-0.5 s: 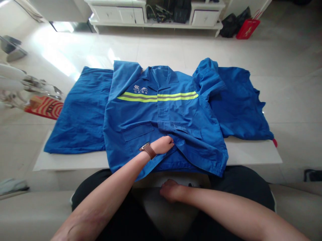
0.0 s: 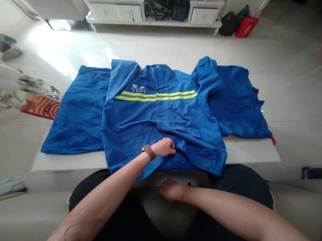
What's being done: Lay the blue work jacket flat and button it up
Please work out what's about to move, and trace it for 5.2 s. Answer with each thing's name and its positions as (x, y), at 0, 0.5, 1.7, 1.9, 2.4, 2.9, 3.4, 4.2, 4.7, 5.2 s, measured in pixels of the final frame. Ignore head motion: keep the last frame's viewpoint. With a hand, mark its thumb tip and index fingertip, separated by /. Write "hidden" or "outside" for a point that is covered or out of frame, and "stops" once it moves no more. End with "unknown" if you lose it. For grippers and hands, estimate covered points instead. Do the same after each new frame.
left hand: (174, 151)/(173, 150) (175, 142)/(170, 146) (166, 140)/(165, 139) (165, 138)/(165, 138) (166, 137)/(167, 137) (165, 137)/(168, 138) (166, 136)/(169, 137) stops

